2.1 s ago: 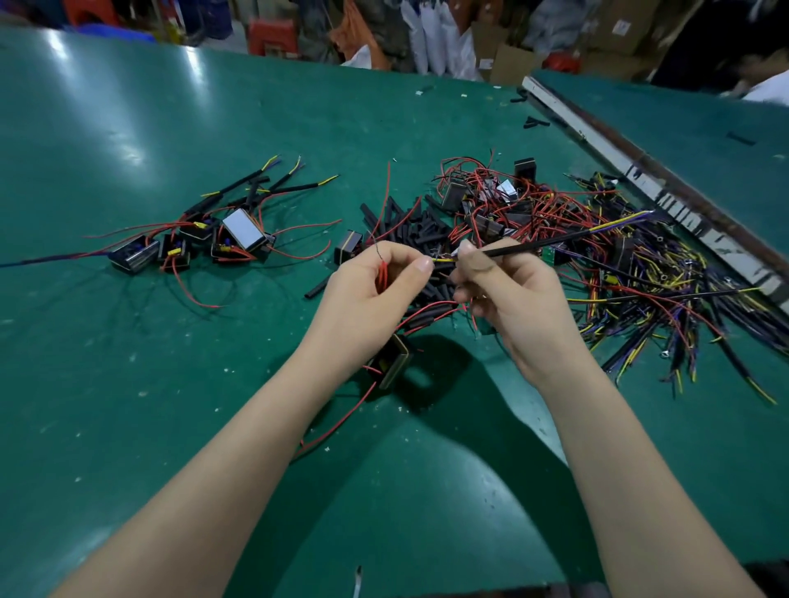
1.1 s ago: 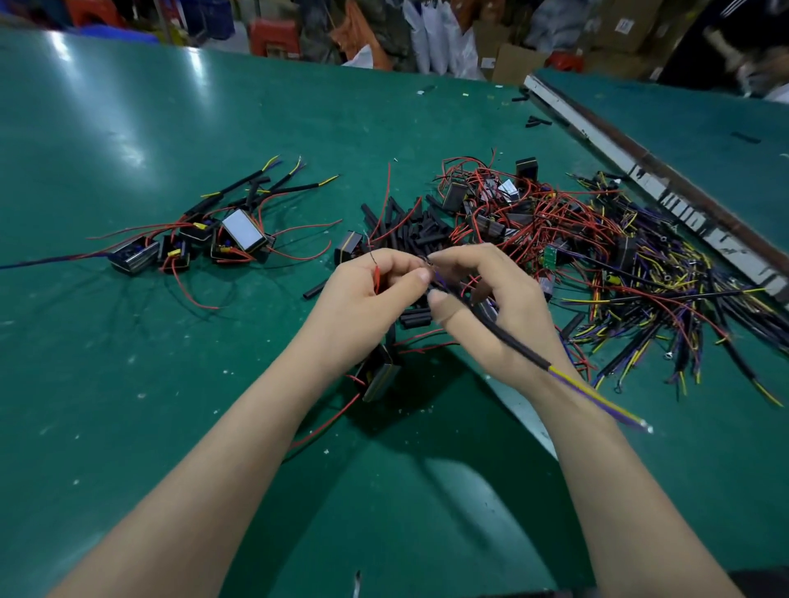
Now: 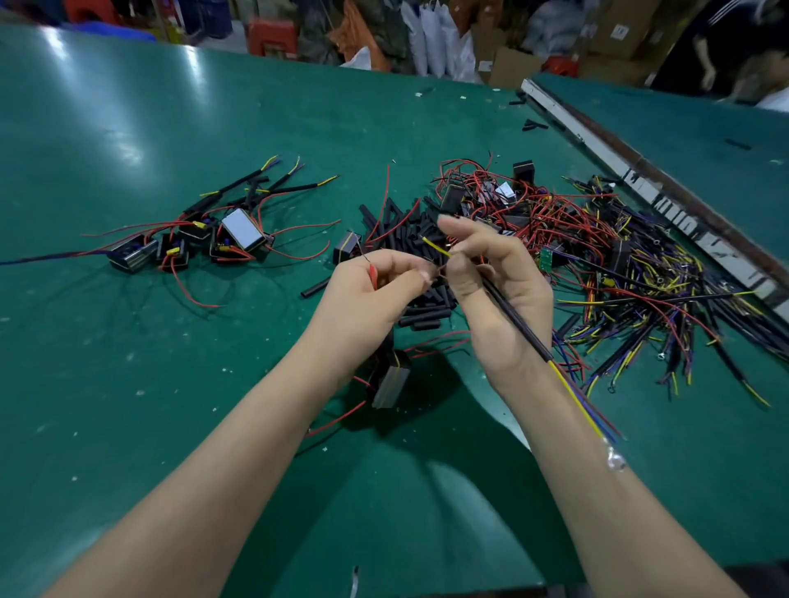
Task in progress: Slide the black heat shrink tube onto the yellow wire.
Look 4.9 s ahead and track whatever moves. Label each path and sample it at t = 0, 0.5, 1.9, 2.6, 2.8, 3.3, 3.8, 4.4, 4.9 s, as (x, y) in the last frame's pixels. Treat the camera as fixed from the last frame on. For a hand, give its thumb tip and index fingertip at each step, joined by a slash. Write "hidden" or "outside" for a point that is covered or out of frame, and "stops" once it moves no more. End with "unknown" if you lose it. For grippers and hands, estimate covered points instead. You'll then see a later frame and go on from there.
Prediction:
black-sleeved cable with yellow and purple wires: (523, 328) (565, 240) (359, 318) (409, 198) (433, 207) (444, 163) (536, 249) (520, 241) (521, 284)
small black module with red wires: (387, 380) (384, 371) (375, 384) (355, 380) (350, 382) (358, 395) (359, 388) (364, 386) (362, 378)
left hand: (422, 272)/(432, 277) (416, 257)/(426, 263) (413, 272)/(423, 282) (427, 283)/(423, 288) (429, 281)/(425, 288) (444, 291)/(443, 312) (421, 280)/(430, 287) (422, 276)/(427, 290) (422, 284)/(426, 293)
right hand: (451, 254)/(455, 247) (473, 247)/(505, 241) (434, 276)/(428, 268) (434, 276)/(443, 271) (439, 279)/(453, 274) (446, 263)/(436, 272) (431, 278)/(426, 271) (436, 281)/(431, 295) (438, 276)/(428, 269)

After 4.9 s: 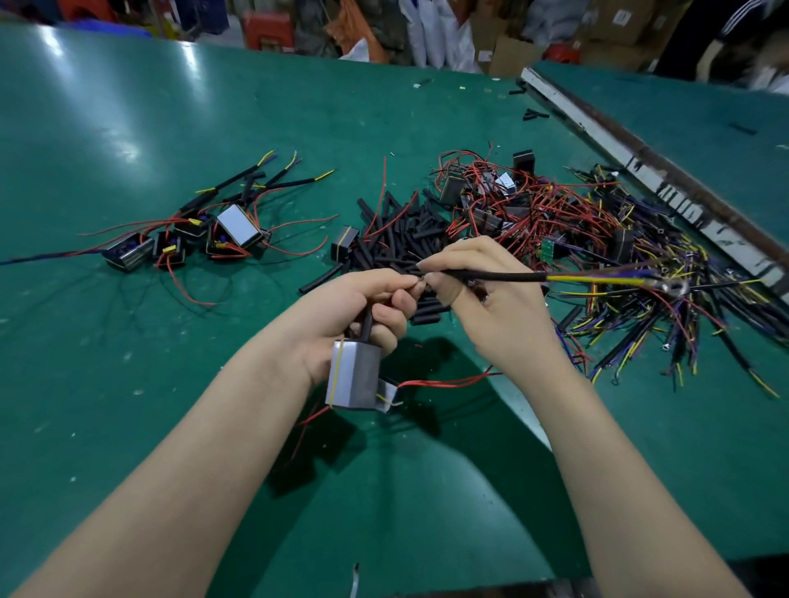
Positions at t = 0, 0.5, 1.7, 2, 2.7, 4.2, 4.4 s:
black-sleeved cable with yellow and purple wires: (518, 277) (491, 240) (491, 254) (483, 281) (490, 256) (543, 225) (542, 231)
small black module with red wires: (356, 376) (358, 368) (351, 387) (364, 394) (382, 340) (382, 346) (390, 355)
left hand: (417, 279)/(421, 288) (417, 278)/(413, 283) (422, 286)/(415, 318) (410, 277)/(417, 297) (424, 268)/(427, 273) (383, 218)/(381, 245) (408, 249)/(427, 267)
right hand: (433, 271)/(423, 263) (424, 284)/(425, 303) (433, 271)/(429, 273) (434, 272)/(429, 274) (431, 285)/(433, 295) (448, 248)/(445, 258) (448, 246)/(444, 255)

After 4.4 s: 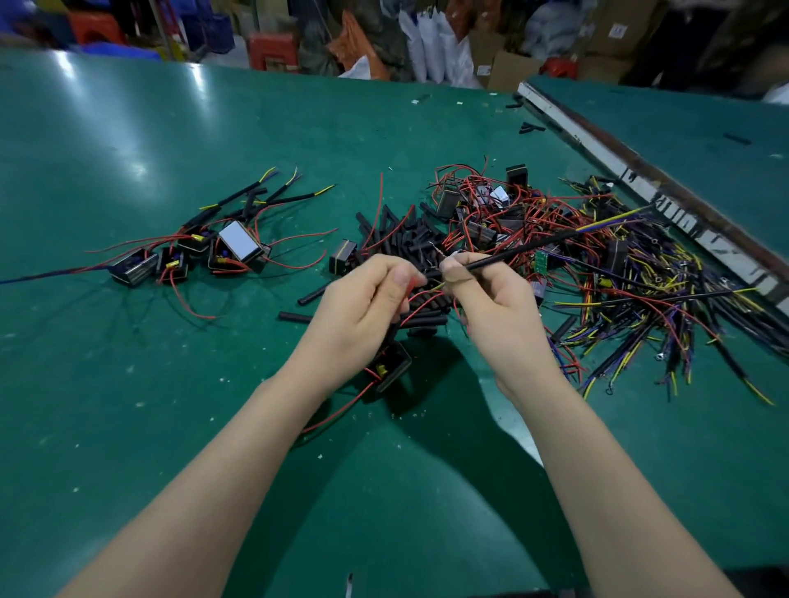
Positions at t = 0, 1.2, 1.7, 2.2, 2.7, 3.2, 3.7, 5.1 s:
black-sleeved cable with yellow and purple wires: (533, 244) (522, 244) (516, 244) (504, 282) (502, 275) (508, 227) (520, 227) (467, 286)
small black module with red wires: (386, 366) (384, 377) (383, 386) (387, 387) (371, 393) (370, 388) (359, 405) (340, 411)
left hand: (403, 264)/(422, 281) (414, 283)/(422, 275) (423, 290)/(418, 269) (403, 279)/(407, 287) (409, 292)/(413, 296) (418, 287)/(420, 283) (412, 285)/(419, 311) (403, 307)/(408, 316)
right hand: (443, 260)/(439, 269) (431, 281)/(429, 282) (427, 284)/(421, 286) (434, 278)/(431, 272) (434, 278)/(424, 279) (437, 278)/(437, 276) (428, 283)/(435, 278) (410, 310)/(412, 308)

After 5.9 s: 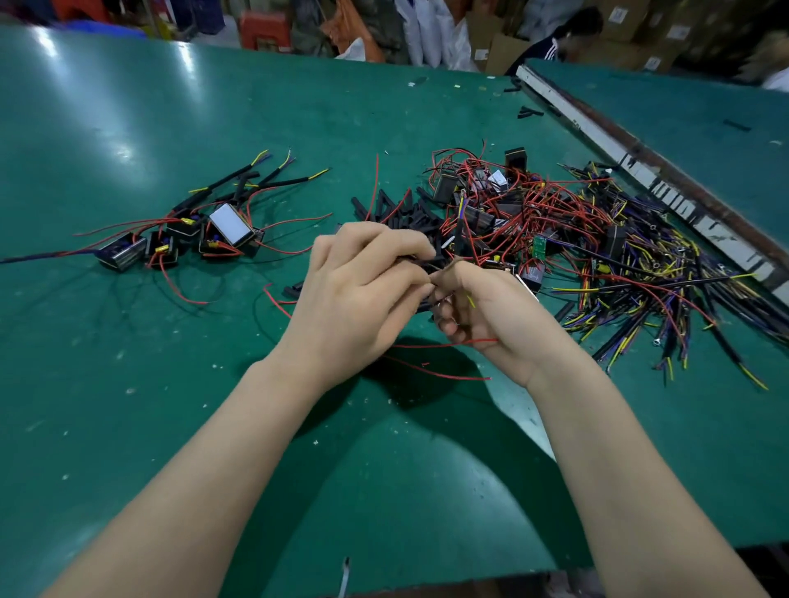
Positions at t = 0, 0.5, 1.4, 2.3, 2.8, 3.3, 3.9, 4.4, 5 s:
black-sleeved cable with yellow and purple wires: (461, 229) (508, 201) (469, 235) (464, 261) (486, 202) (477, 238) (497, 192) (478, 236) (471, 208)
small black module with red wires: (354, 368) (368, 349) (332, 373) (334, 386) (346, 358) (340, 365) (352, 345) (350, 362) (344, 347)
left hand: (426, 274)/(418, 281) (413, 259)/(413, 272) (404, 278)/(408, 272) (396, 287)/(400, 296) (400, 258)/(412, 276) (402, 274)/(405, 293) (407, 268)/(404, 266) (413, 280)/(408, 297) (414, 271)/(401, 273)
right hand: (431, 284)/(437, 300) (427, 261)/(422, 273) (420, 278)/(416, 275) (414, 285)/(410, 283) (413, 271)/(414, 291) (422, 275)/(416, 278) (415, 268)/(416, 279) (425, 268)/(422, 273) (411, 267)/(403, 285)

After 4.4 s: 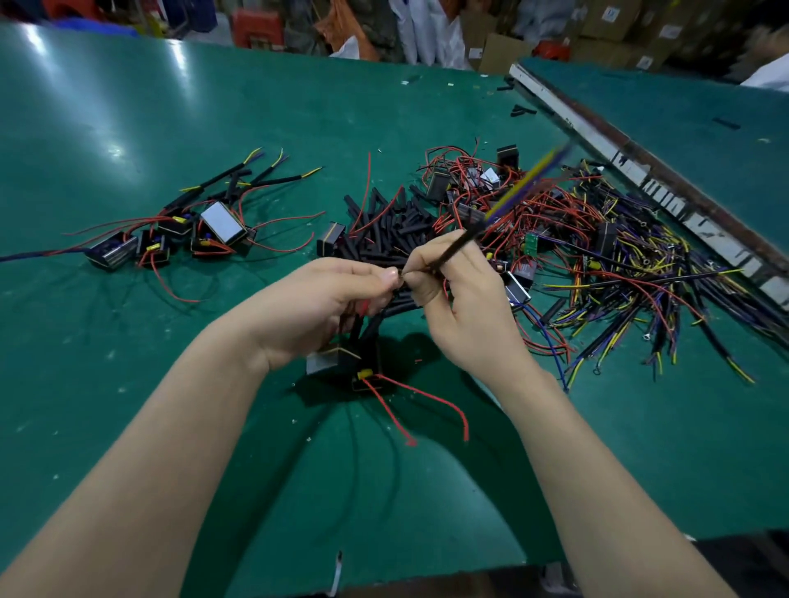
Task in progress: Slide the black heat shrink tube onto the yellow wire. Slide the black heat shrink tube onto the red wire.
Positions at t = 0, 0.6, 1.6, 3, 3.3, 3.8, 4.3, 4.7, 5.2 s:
black-sleeved cable with yellow and purple wires: (469, 235) (461, 207) (515, 194) (435, 238) (500, 259) (512, 249) (528, 301) (526, 288) (528, 282)
small black module with red wires: (341, 361) (335, 347) (354, 343) (306, 323) (329, 367) (325, 353) (335, 371) (318, 371) (339, 361)
left hand: (403, 279)/(399, 297) (405, 270)/(393, 272) (407, 280)/(399, 312) (345, 231)/(368, 260) (378, 306)/(380, 310) (363, 302)/(355, 306) (368, 318)/(360, 323) (395, 291)/(388, 293) (404, 282)/(401, 285)
right hand: (416, 267)/(413, 272) (402, 266)/(394, 284) (417, 248)/(422, 245) (434, 236)/(394, 235) (419, 243)/(402, 246) (401, 277)/(405, 258) (398, 284)/(415, 256) (408, 271)/(416, 253) (417, 271)/(430, 239)

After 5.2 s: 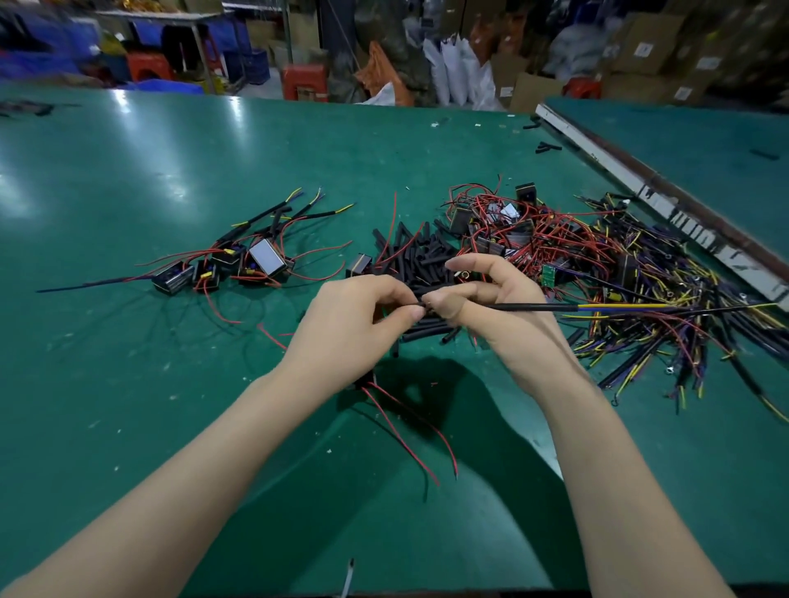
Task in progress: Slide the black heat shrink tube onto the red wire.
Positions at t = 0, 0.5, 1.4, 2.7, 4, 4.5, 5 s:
black-sleeved cable with yellow and purple wires: (536, 307) (532, 309) (538, 302) (522, 297) (529, 300) stops
small black module with red wires: (359, 376) (354, 364) (356, 385) (340, 382) (357, 368) (360, 364) (360, 363)
left hand: (421, 305)/(418, 308) (411, 291)/(412, 290) (448, 298)/(442, 303) (399, 314)/(396, 322) (399, 308)/(403, 298) (399, 306)/(402, 303) (398, 298)/(410, 289)
right hand: (432, 295)/(445, 266) (430, 286)/(437, 266) (440, 271)/(448, 272) (424, 299)/(439, 277) (420, 295)/(420, 302) (421, 295)/(424, 301) (414, 299)/(424, 308)

